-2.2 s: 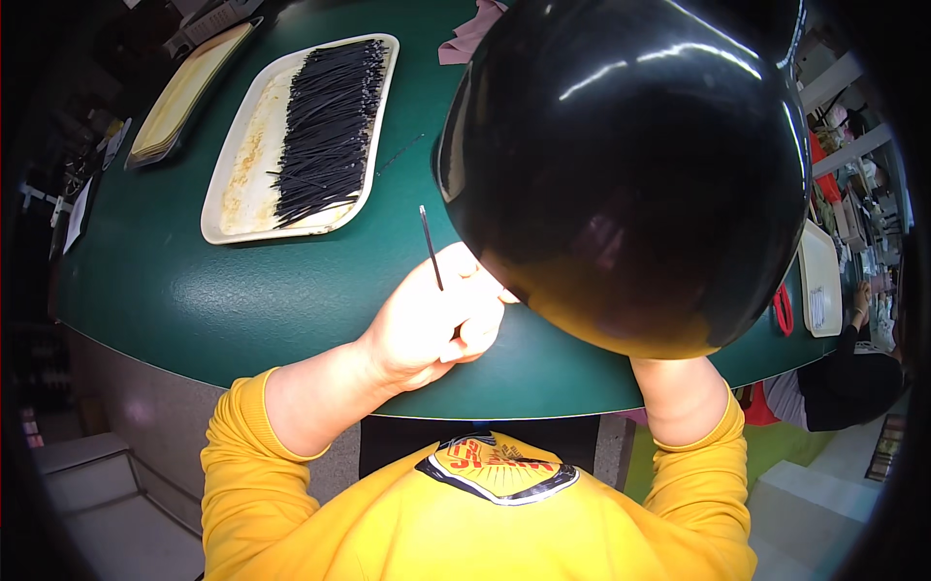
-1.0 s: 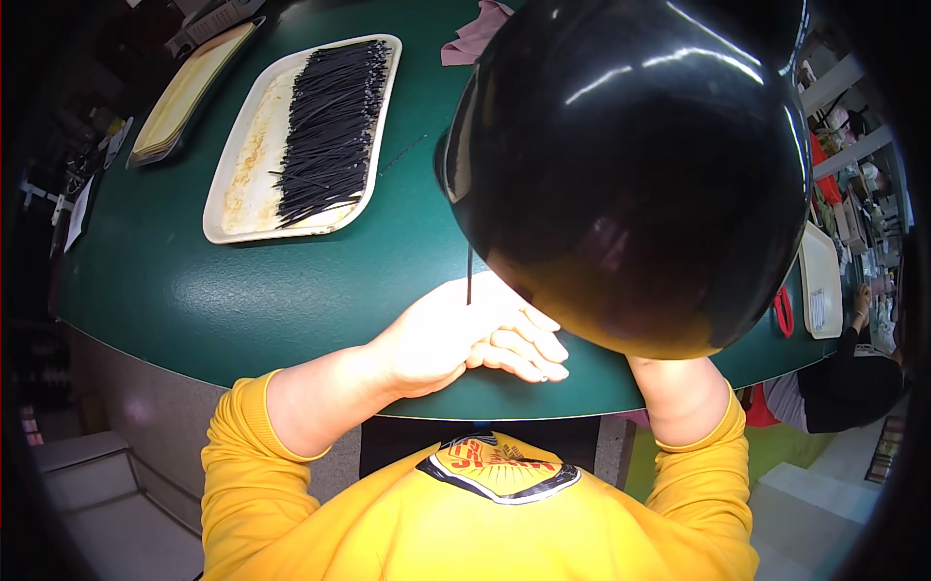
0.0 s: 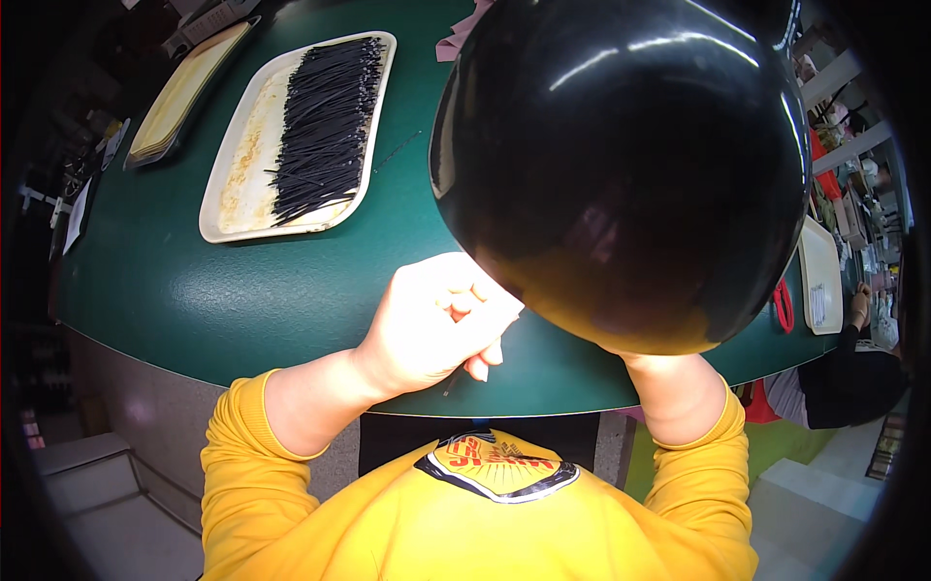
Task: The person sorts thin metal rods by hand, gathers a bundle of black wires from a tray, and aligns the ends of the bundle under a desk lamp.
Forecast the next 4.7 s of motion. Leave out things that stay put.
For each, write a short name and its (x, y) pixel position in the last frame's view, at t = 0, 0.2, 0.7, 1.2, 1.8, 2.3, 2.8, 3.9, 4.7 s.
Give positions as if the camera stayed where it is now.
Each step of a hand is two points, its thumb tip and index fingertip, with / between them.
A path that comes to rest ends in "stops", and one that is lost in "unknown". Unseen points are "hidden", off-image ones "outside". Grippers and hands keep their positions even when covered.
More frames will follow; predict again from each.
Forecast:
bundle of black wires: hidden hidden hidden hidden hidden hidden hidden (722, 165) (732, 248)

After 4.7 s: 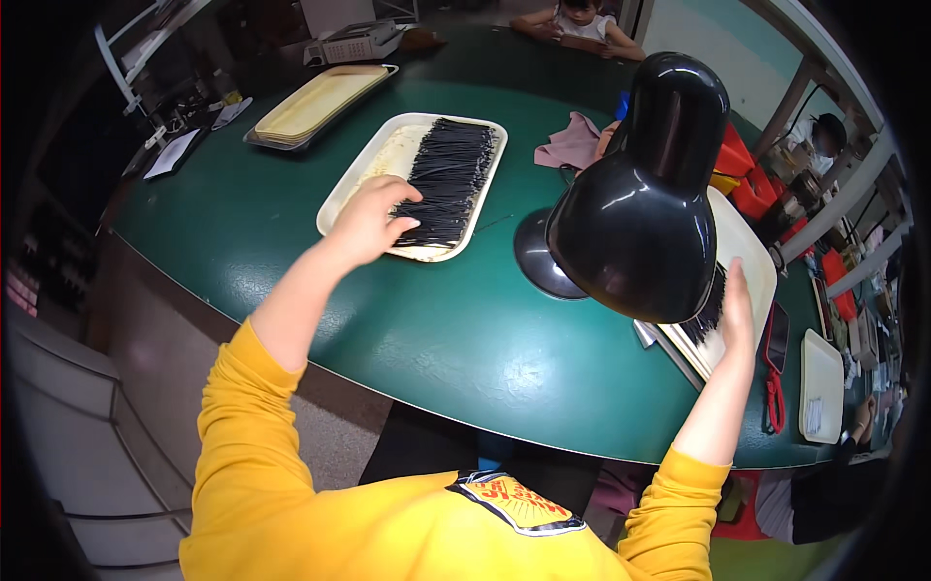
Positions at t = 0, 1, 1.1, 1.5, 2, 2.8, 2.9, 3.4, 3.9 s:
bundle of black wires: (426, 228) (444, 197) (442, 190) (467, 224) (537, 325) (538, 309) (537, 304) (536, 323) (534, 323)
left hand: (419, 224)/(420, 200) (427, 213)/(435, 187) (425, 201)/(432, 175) (514, 230)/(506, 228) (567, 352)/(580, 328) (568, 308)/(563, 291) (562, 291)/(564, 287) stops
right hand: (737, 267)/(740, 273) (609, 287)/(616, 263) (603, 292)/(601, 281) (601, 276)/(586, 270) (544, 360)/(538, 301) (506, 364)/(518, 328) (507, 356)/(523, 355) (506, 353)/(505, 362) (510, 344)/(500, 350)

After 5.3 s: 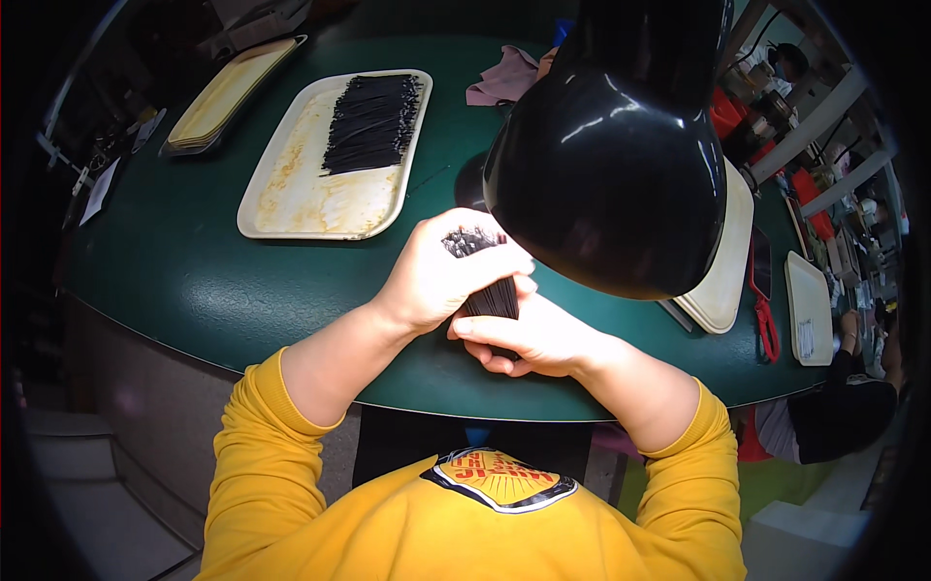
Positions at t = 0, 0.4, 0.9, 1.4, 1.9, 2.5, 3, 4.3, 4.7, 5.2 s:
bundle of black wires: (489, 288) (484, 289) (492, 281) (484, 287) (508, 261) (487, 256) (511, 252) (473, 274) stops
left hand: (512, 253)/(510, 238) (505, 241)/(511, 236) (487, 228)/(502, 217) (513, 259)/(514, 241) (438, 221)/(511, 172) (524, 261)/(517, 251) (538, 266)/(530, 256) (514, 288)/(507, 281) (510, 286)/(504, 282) (510, 274)/(510, 285)
right hand: (462, 327)/(468, 336) (459, 325)/(454, 330) (470, 312)/(460, 321) (457, 341)/(468, 346) (486, 298)/(503, 320) (554, 426)/(540, 405) outside unknown

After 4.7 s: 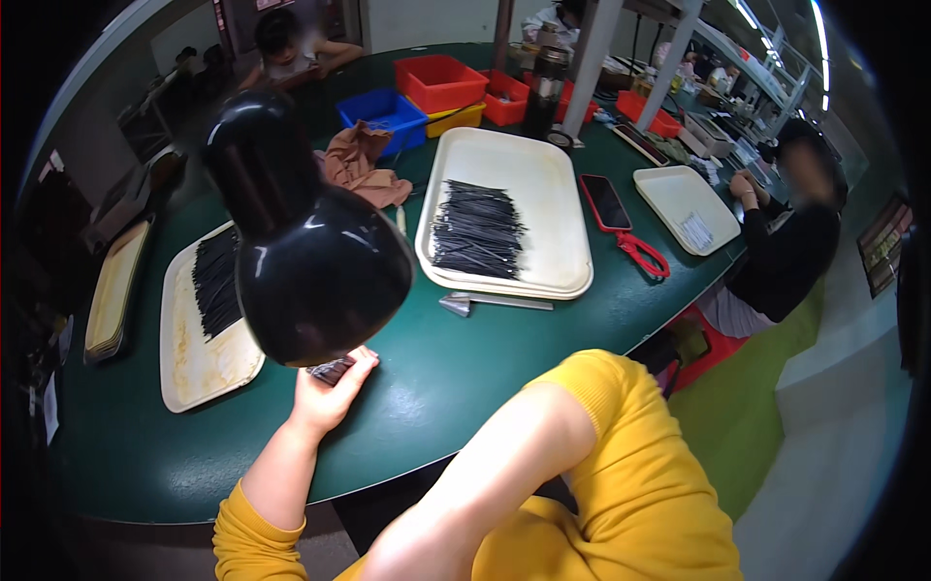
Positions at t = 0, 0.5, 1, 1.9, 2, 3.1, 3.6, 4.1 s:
bundle of black wires: (330, 370) (327, 372) (338, 402) (346, 420) stops
left hand: (368, 363)/(361, 363) (353, 357)/(358, 365) (366, 386)/(376, 381) (359, 382)/(374, 375) (361, 384)/(378, 376) (350, 399)/(366, 375) (350, 398)/(367, 371) (357, 395)/(371, 380)
right hand: outside (374, 309)/(353, 279) (397, 331)/(374, 290) (409, 370)/(365, 336) (402, 371)/(363, 336) (392, 335)/(371, 293) (392, 337)/(377, 319) (404, 333)/(390, 309)

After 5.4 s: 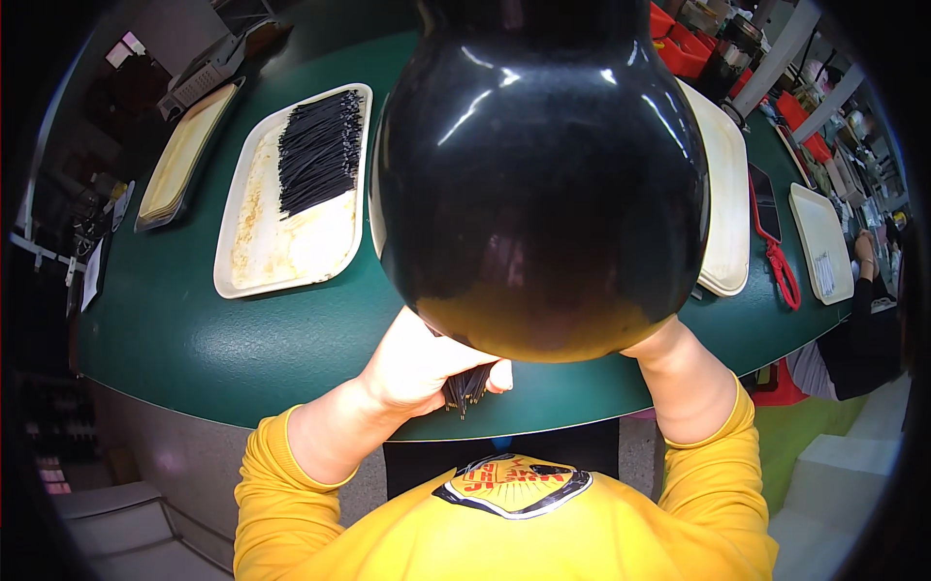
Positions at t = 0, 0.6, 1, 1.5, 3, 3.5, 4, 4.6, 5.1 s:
bundle of black wires: (463, 378) (466, 377) (464, 377) (475, 376) (463, 371) (457, 365) stops
left hand: (498, 346)/(509, 334) (493, 345)/(508, 330) (499, 344)/(514, 325) (514, 340)/(527, 329) (498, 331)/(505, 318) (490, 323)/(493, 319) (493, 324)/(496, 317) (495, 319)/(498, 315) (501, 325)/(506, 324)
right hand: (569, 263)/(551, 237) (548, 295)/(533, 245) (578, 261)/(562, 234) (563, 327)/(513, 272) (531, 289)/(538, 270) (533, 286)/(546, 281) (549, 278)/(559, 259) (541, 284)/(542, 246) (542, 276)/(537, 226)

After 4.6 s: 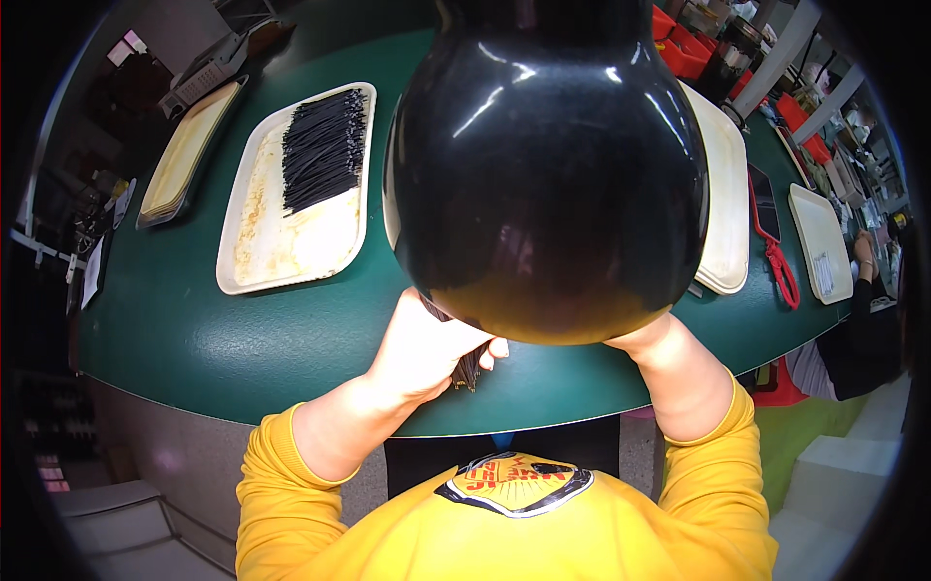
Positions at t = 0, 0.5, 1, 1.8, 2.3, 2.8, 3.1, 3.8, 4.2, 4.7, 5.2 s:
left hand: (501, 315)/(504, 311) (506, 321)/(512, 320) (495, 310)/(501, 311) (493, 314)/(496, 312) (503, 313)/(505, 315) (514, 334)/(521, 329) (513, 332)/(524, 321) (505, 336)/(521, 332) (506, 332)/(516, 324) (503, 330)/(513, 320) (498, 328)/(513, 318)
right hand: (547, 280)/(549, 242) (548, 272)/(543, 223) (555, 272)/(567, 268) (555, 273)/(560, 251) (543, 264)/(543, 242) (526, 308)/(508, 250) (577, 274)/(553, 240) (551, 332)/(522, 276) (547, 273)/(548, 210) (549, 278)/(558, 261) (554, 282)/(558, 270)

